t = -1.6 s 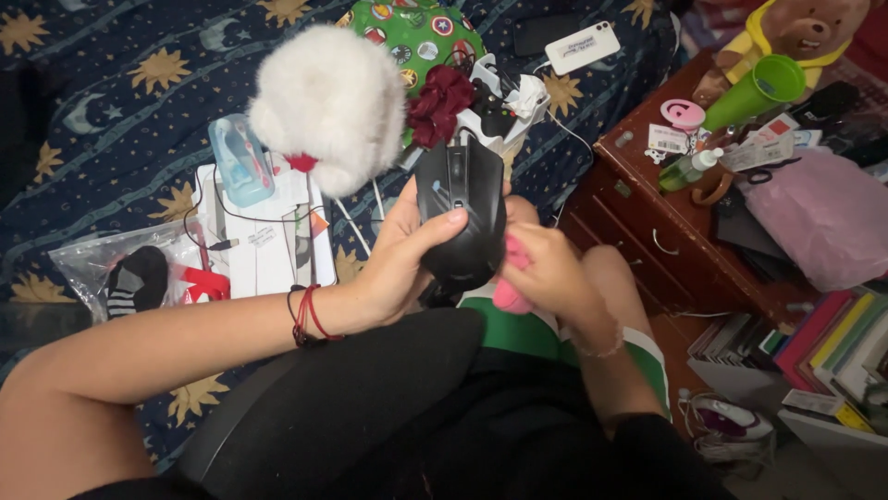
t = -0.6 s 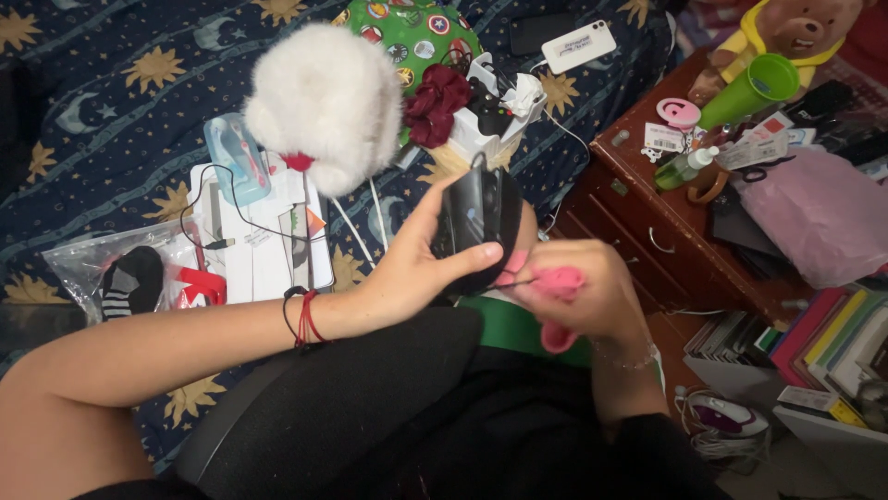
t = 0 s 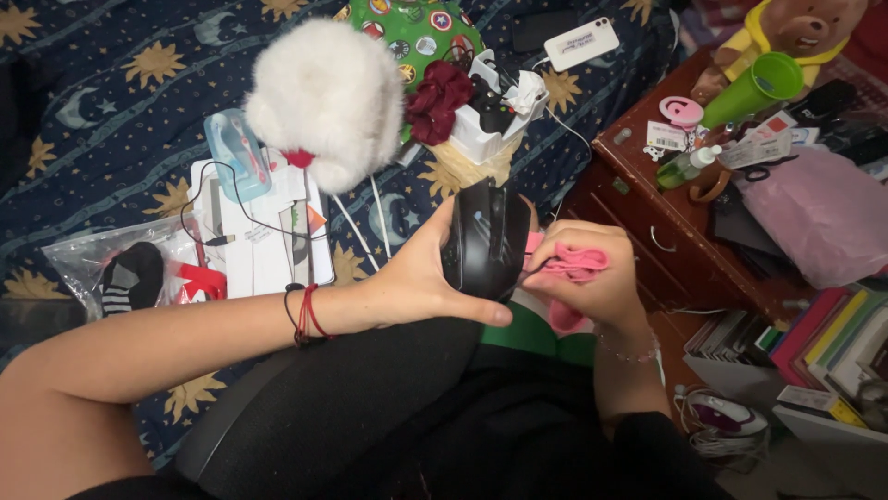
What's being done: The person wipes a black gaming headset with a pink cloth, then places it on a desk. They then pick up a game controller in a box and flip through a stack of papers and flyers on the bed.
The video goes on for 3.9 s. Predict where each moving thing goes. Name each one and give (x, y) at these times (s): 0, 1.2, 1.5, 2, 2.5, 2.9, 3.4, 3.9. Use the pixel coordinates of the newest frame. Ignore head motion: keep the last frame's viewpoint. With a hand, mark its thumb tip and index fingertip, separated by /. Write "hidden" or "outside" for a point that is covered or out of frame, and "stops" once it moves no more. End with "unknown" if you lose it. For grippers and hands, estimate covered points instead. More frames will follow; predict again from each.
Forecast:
black wired computer mouse: (488, 242) (509, 252) (514, 266) (506, 232) (441, 134) (454, 158) (436, 147) (455, 189)
pink cloth: (566, 275) (585, 240) (595, 236) (565, 243) (470, 296) (507, 291) (482, 326) (524, 289)
left hand: (506, 316)/(499, 205) (502, 328)/(519, 189) (500, 338)/(523, 203) (508, 309)/(498, 167) (477, 205)/(406, 92) (475, 215)/(443, 106) (463, 184)/(408, 117) (470, 236)/(450, 124)
right hand: (512, 284)/(531, 273) (566, 201)/(566, 203) (577, 200)/(575, 201) (537, 204)/(540, 199) (443, 269)/(438, 247) (480, 266)/(470, 265) (431, 301)/(419, 283) (480, 277)/(477, 259)

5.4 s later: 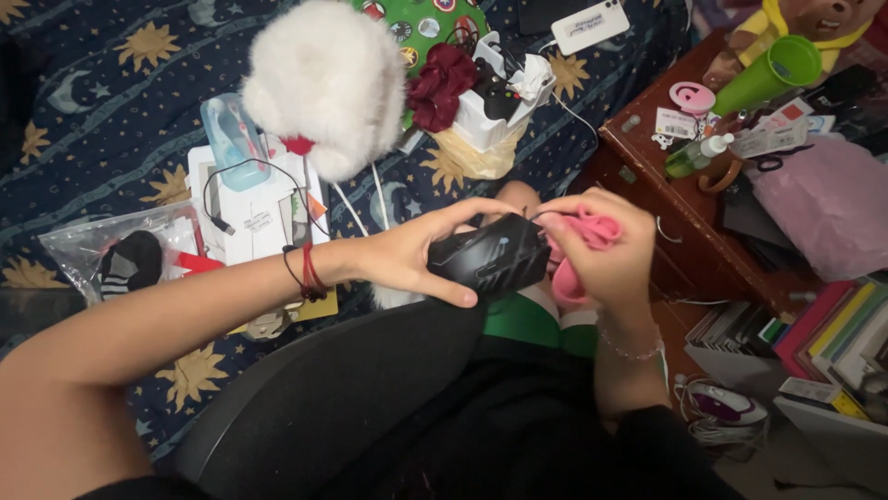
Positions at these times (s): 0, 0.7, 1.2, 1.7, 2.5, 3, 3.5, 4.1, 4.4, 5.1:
black wired computer mouse: (491, 258) (472, 191) (468, 223) (481, 211) (473, 185) (456, 236) (488, 198) (449, 189) (473, 233) (445, 133)
pink cloth: (576, 253) (546, 238) (540, 229) (540, 212) (524, 224) (536, 227) (502, 255) (541, 278) (545, 237) (494, 263)
left hand: (481, 299)/(523, 205) (475, 227)/(482, 144) (488, 247)/(501, 198) (480, 190)/(492, 161) (479, 170)/(471, 124) (493, 190)/(485, 188) (495, 227)/(482, 132) (462, 206)/(464, 144) (469, 259)/(495, 199) (462, 162)/(444, 87)
right hand: (539, 223)/(538, 215) (522, 202)/(523, 170) (526, 197)/(519, 162) (518, 148)/(517, 140) (545, 144)/(544, 136) (505, 176)/(509, 162) (499, 179)/(504, 170) (487, 243)/(485, 235) (498, 205)/(507, 192) (458, 224)/(455, 208)

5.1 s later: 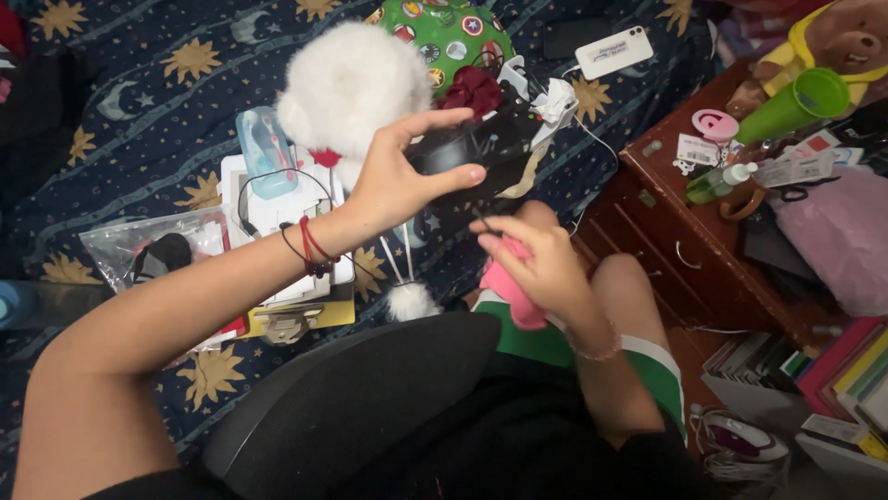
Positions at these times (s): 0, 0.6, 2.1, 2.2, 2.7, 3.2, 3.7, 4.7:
black wired computer mouse: (472, 156) (485, 249) (492, 256) (505, 255) (473, 165) (489, 262) (469, 184) (498, 225)
pink cloth: (513, 282) (555, 262) (554, 247) (549, 223) (497, 294) (557, 296) (492, 301) (495, 276)
left hand: (487, 184)/(473, 112) (487, 291)/(518, 218) (480, 282)/(519, 214) (490, 278)/(527, 207) (490, 197)/(481, 119) (473, 275)/(508, 173) (475, 198)/(433, 119) (478, 219)/(487, 141)
right hand: (479, 242)/(477, 227) (502, 254)/(514, 243) (528, 218)/(530, 210) (528, 207)/(523, 210) (469, 256)/(463, 242) (515, 228)/(508, 225) (463, 242)/(461, 243) (500, 223)/(503, 218)

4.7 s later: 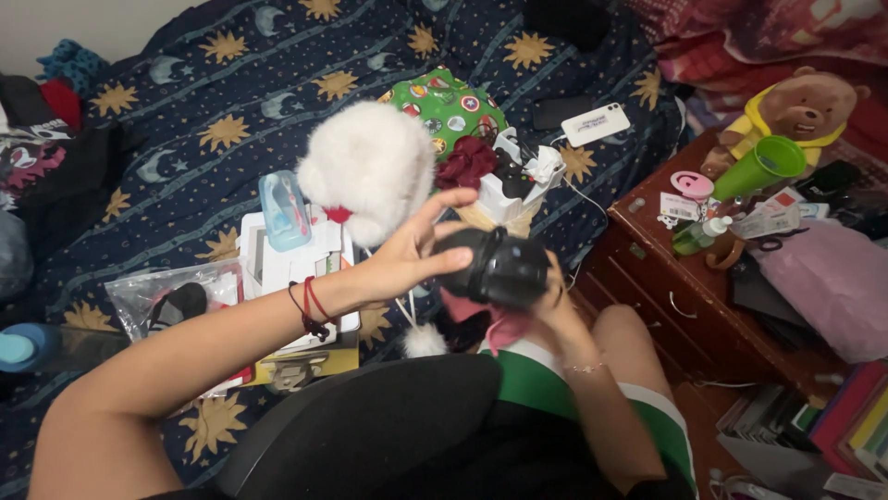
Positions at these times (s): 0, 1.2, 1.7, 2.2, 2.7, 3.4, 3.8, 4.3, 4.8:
black wired computer mouse: (493, 268) (480, 287) (485, 240) (481, 235) (473, 246) (470, 262) (471, 268) (471, 268) (478, 254)
pink cloth: (493, 319) (548, 322) (499, 321) (510, 333) (508, 337) (518, 336) (525, 337) (497, 322) (499, 325)
left hand: (474, 262)/(481, 196) (476, 316)/(510, 236) (478, 264)/(480, 186) (466, 227)/(485, 183) (486, 256)/(480, 230) (492, 220)/(500, 266) (498, 229)/(496, 272) (490, 233)/(487, 273) (485, 210)/(496, 262)
right hand: (495, 270)/(498, 265) (515, 281)/(521, 270) (493, 261)/(499, 264) (506, 288)/(497, 261) (491, 282)/(495, 267) (533, 258)/(527, 243) (509, 267)/(509, 262) (498, 262)/(510, 256) (483, 276)/(508, 243)

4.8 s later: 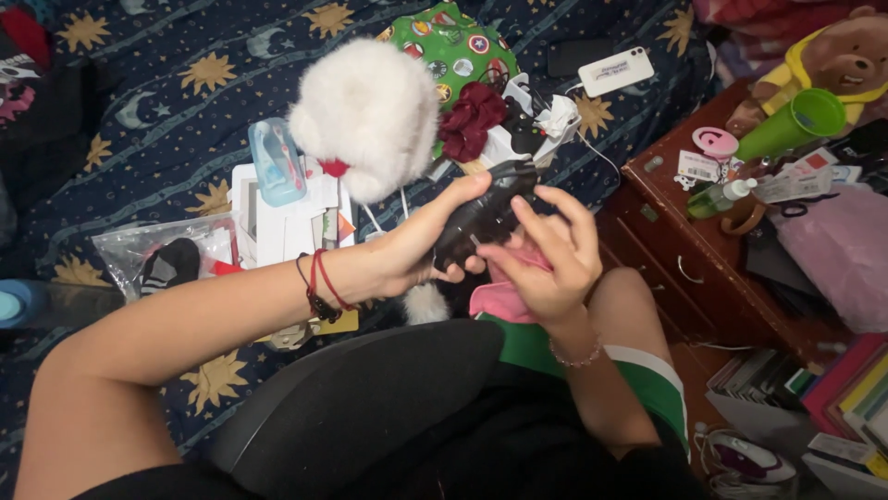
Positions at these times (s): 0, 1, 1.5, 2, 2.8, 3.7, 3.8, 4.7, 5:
black wired computer mouse: (486, 215) (485, 186) (522, 188) (780, 210) outside outside outside outside outside
pink cloth: (506, 292) (502, 288) (516, 304) (684, 319) outside outside outside outside outside
left hand: (496, 166)/(505, 224) (489, 184)/(481, 179) (499, 237)/(502, 150) (722, 269)/(749, 165) outside outside outside outside outside
right hand: (491, 239)/(519, 203) (511, 229)/(570, 178) (514, 235)/(534, 178) (750, 253)/(781, 205) outside outside outside outside outside

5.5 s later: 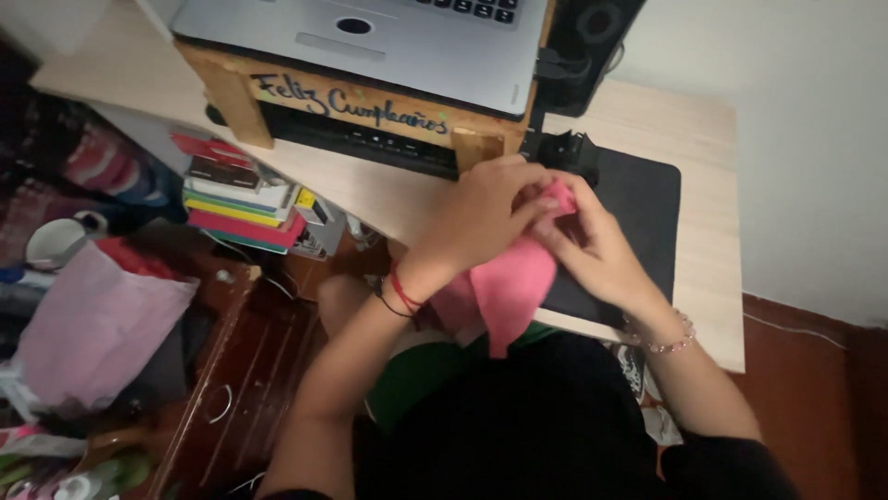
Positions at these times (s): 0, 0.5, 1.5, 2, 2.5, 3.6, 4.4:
pink cloth: (509, 278) (457, 248) (207, 449) outside outside outside outside
left hand: (552, 207)/(548, 204) (478, 177)/(464, 172) outside outside outside outside outside
right hand: (535, 221)/(533, 173) (439, 221)/(428, 182) (100, 481)/(75, 467) outside outside outside outside

